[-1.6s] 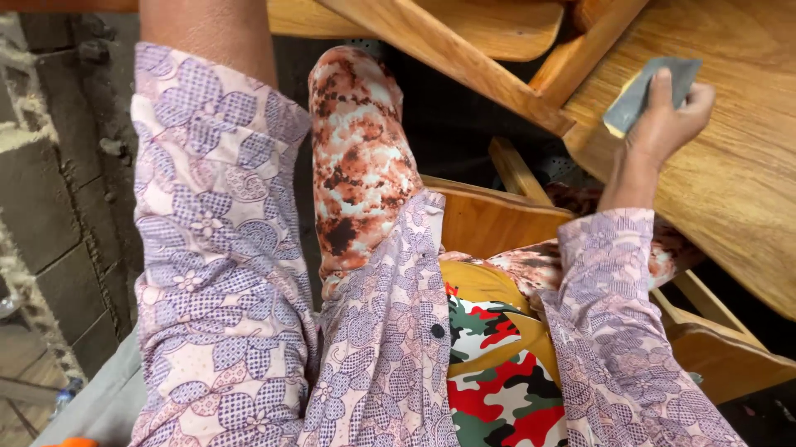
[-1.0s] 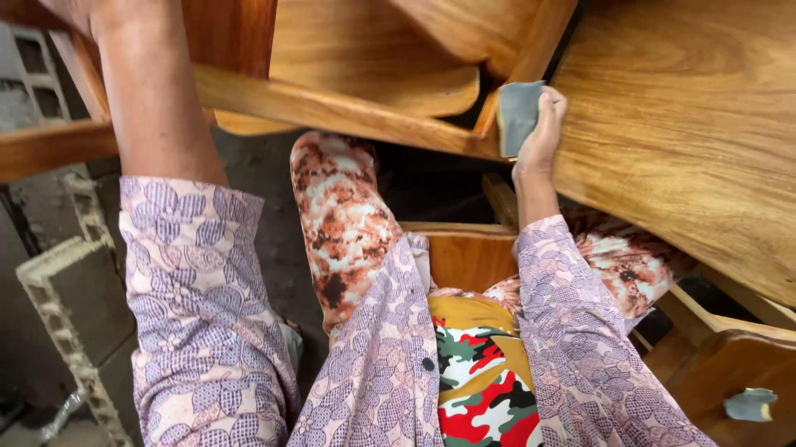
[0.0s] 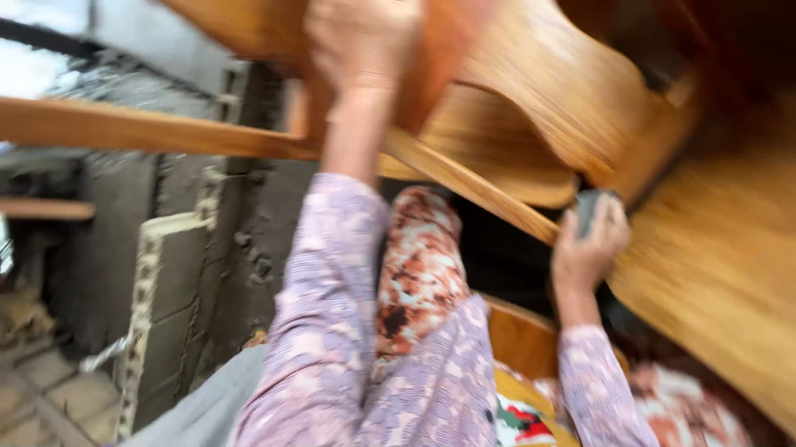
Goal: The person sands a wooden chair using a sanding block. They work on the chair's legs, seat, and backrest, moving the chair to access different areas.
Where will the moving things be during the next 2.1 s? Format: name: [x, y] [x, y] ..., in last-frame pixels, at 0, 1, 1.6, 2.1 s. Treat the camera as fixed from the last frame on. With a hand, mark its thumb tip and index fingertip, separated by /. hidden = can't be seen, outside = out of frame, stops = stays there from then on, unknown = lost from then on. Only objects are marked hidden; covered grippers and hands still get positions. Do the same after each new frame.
gray sanding block: [592, 212] [627, 186] [708, 91] [621, 195]
left hand: outside/[372, 13] outside/[398, 6] outside outside
right hand: [575, 213]/[606, 196] [613, 198]/[625, 179] [705, 97]/[713, 75] [611, 209]/[626, 187]

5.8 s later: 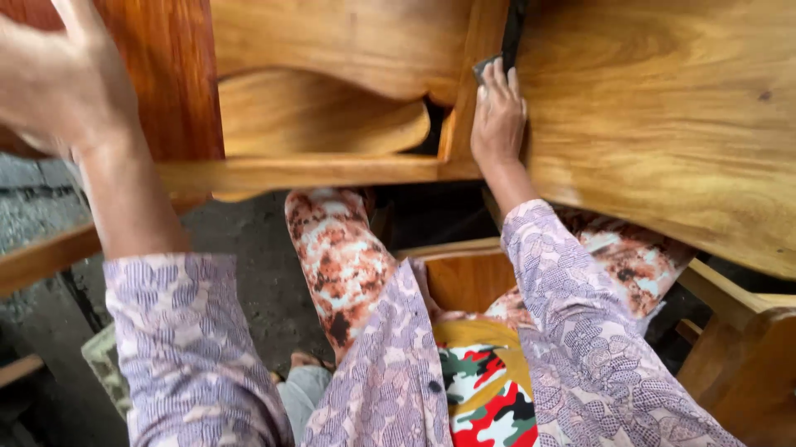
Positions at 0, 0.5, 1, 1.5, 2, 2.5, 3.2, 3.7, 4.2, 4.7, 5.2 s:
gray sanding block: [490, 72] outside outside [477, 72] [482, 167] [348, 53] [399, 52] [381, 58] [424, 116] [452, 188] [479, 205]
right hand: [484, 87]/[487, 61] outside outside [472, 95]/[475, 65] [483, 179]/[484, 156] [349, 74]/[347, 37] [393, 71]/[390, 42] [383, 82]/[371, 54] [440, 98]/[434, 103] [470, 171]/[465, 156] [500, 191]/[501, 173]

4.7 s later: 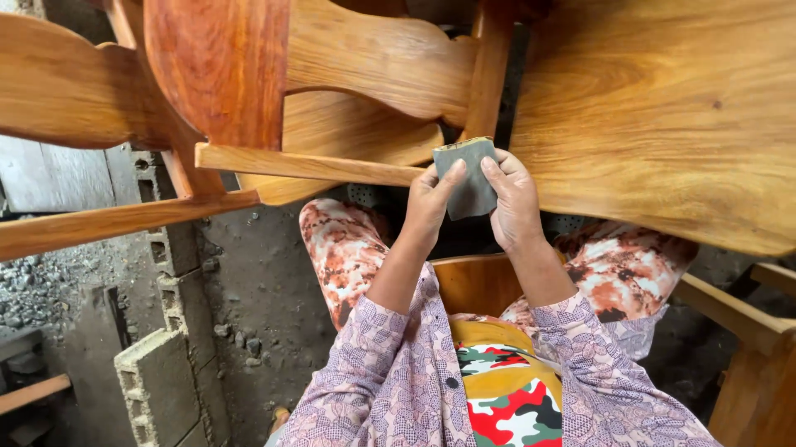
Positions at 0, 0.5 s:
gray sanding block: [468, 178] [491, 194]
left hand: [460, 162]/[462, 156] [490, 166]/[489, 171]
right hand: [482, 159]/[478, 150] [509, 181]/[510, 169]

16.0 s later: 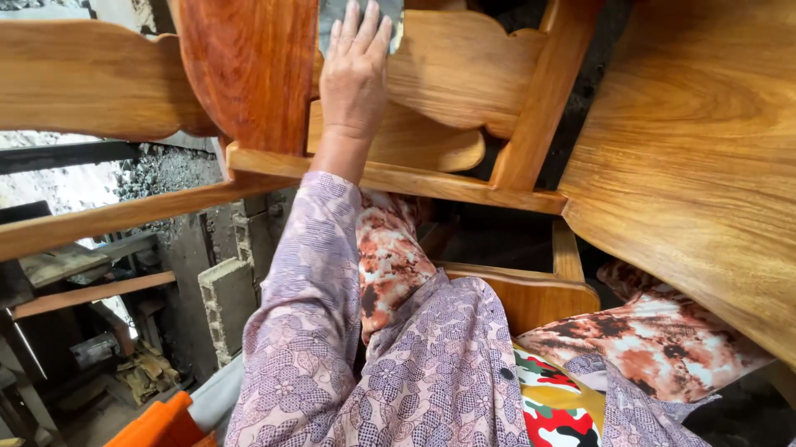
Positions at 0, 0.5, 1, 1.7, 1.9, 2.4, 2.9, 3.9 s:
gray sanding block: [359, 22] [405, 86] [441, 155] [439, 225] [485, 176] [450, 109] [454, 99] [388, 67]
left hand: [378, 48]/[388, 19] [414, 106]/[426, 80] [441, 166]/[448, 148] [425, 222]/[430, 213] [287, 168]/[250, 142] [208, 45]/[134, 23] [208, 42]/[146, 24] [212, 40]/[145, 21]

